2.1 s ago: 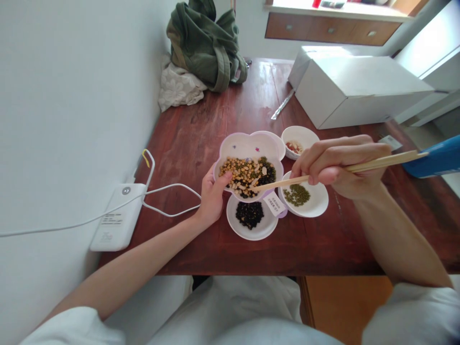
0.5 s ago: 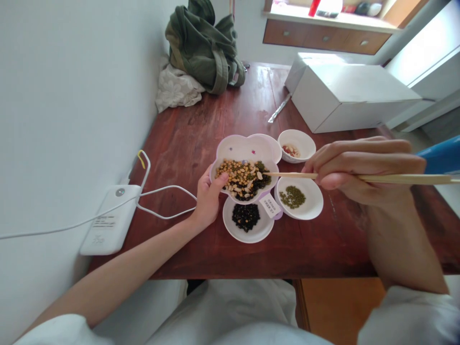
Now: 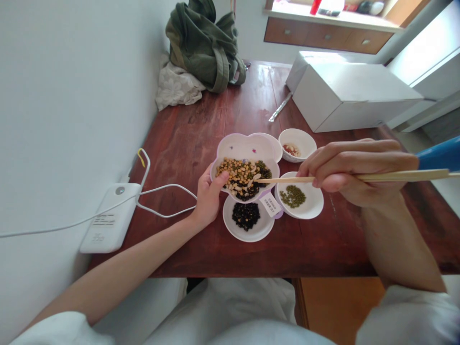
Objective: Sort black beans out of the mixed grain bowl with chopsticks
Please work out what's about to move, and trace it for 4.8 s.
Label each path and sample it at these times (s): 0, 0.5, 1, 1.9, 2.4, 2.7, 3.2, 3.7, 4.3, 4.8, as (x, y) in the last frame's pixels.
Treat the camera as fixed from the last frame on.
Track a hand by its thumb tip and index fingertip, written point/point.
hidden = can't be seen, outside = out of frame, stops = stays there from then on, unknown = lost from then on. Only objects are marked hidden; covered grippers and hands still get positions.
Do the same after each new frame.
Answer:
pair of wooden chopsticks: (355, 178) (348, 178) (349, 180) (341, 181) (327, 180) (337, 176) (325, 182) stops
right hand: (308, 190)/(315, 194) (311, 195)/(313, 197) (308, 195)/(313, 198) (310, 197)/(310, 201) (301, 197)/(303, 200) (311, 193)/(309, 197) (297, 202)/(297, 200) (293, 199)/(295, 202) (290, 197)/(296, 199) (285, 195)/(290, 196)

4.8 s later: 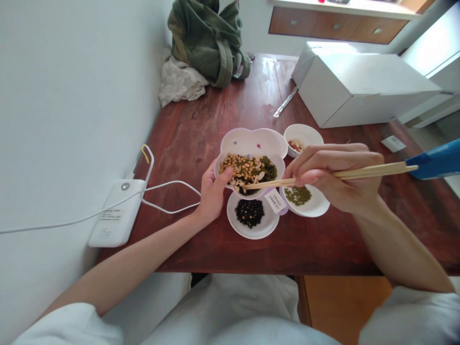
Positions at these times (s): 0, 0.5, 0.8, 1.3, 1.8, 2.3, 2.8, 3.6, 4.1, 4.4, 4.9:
pair of wooden chopsticks: (331, 177) (338, 185) (332, 184) (328, 183) (343, 176) (339, 183) (352, 176) (332, 177) (336, 176) (339, 172) (345, 171)
right hand: (291, 191)/(295, 192) (297, 196)/(301, 201) (295, 196)/(301, 202) (294, 196)/(300, 201) (336, 188)/(324, 194) (301, 202)/(304, 203) (333, 194)/(325, 193) (302, 195)/(302, 197) (303, 191)/(304, 196) (313, 188)/(309, 193) (330, 182)/(322, 182)

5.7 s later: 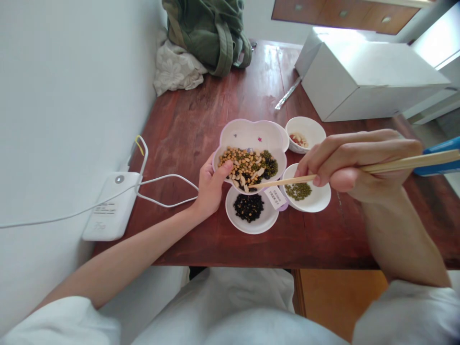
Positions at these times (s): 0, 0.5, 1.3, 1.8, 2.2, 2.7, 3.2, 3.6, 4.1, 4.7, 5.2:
pair of wooden chopsticks: (356, 170) (353, 162) (342, 162) (346, 156) (346, 163) (342, 167) (337, 162) (338, 163) (334, 165) stops
right hand: (323, 191)/(314, 191) (324, 179)/(316, 183) (322, 179)/(311, 177) (334, 165)/(321, 173) (313, 174)/(312, 181) (309, 175)/(306, 186) (325, 163)/(311, 178) (311, 162)/(307, 177) (308, 169)/(303, 182) (308, 173)/(306, 182) (311, 177)/(305, 186)

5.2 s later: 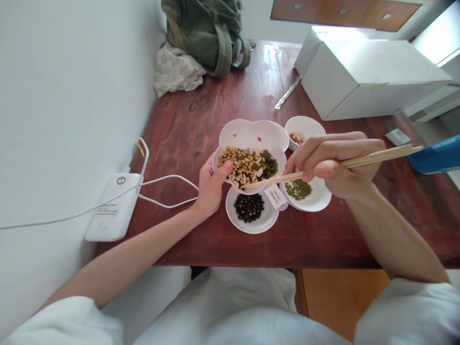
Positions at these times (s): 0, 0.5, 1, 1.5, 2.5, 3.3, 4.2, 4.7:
pair of wooden chopsticks: (333, 168) (372, 154) (373, 157) (355, 160) (344, 163) (339, 157) (324, 173) (326, 175)
right hand: (309, 177)/(303, 185) (345, 159)/(335, 172) (337, 165)/(333, 177) (324, 170)/(323, 184) (333, 176)/(311, 182) (327, 151)/(311, 170) (353, 149)/(326, 172) (356, 163)/(328, 176)

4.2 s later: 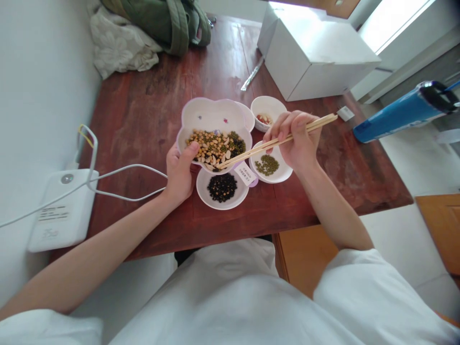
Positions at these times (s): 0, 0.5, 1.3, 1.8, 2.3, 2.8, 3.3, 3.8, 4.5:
pair of wooden chopsticks: (277, 142) (280, 145) (276, 150) (276, 150) (275, 151) (275, 151) (276, 151) (275, 152) (291, 131)
right hand: (294, 114)/(280, 142) (299, 128)/(284, 146) (290, 137)/(271, 148) (287, 138)/(270, 148) (285, 138)/(269, 149) (284, 138)/(269, 149) (282, 138)/(269, 150) (280, 138)/(268, 150) (277, 136)/(267, 147)

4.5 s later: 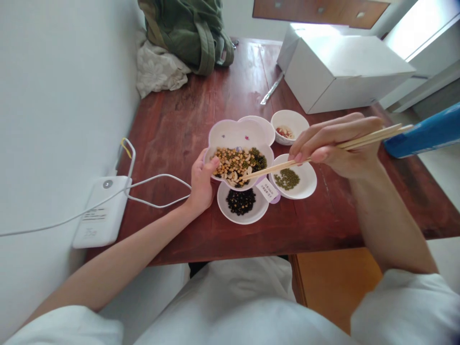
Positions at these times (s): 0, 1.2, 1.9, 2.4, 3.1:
purple flower-shaped bowl of mixed grains: (239, 154) (239, 156) (234, 152) (223, 147) (222, 138)
pair of wooden chopsticks: (326, 152) (310, 153) (355, 115) (317, 177) (291, 219)
left hand: (219, 157)/(223, 154) (220, 158)/(223, 154) (212, 151)/(220, 147) (198, 141)/(210, 136) (204, 145)/(207, 141)
right hand: (310, 157)/(297, 166) (297, 168)/(291, 173) (404, 76)/(334, 122) unknown

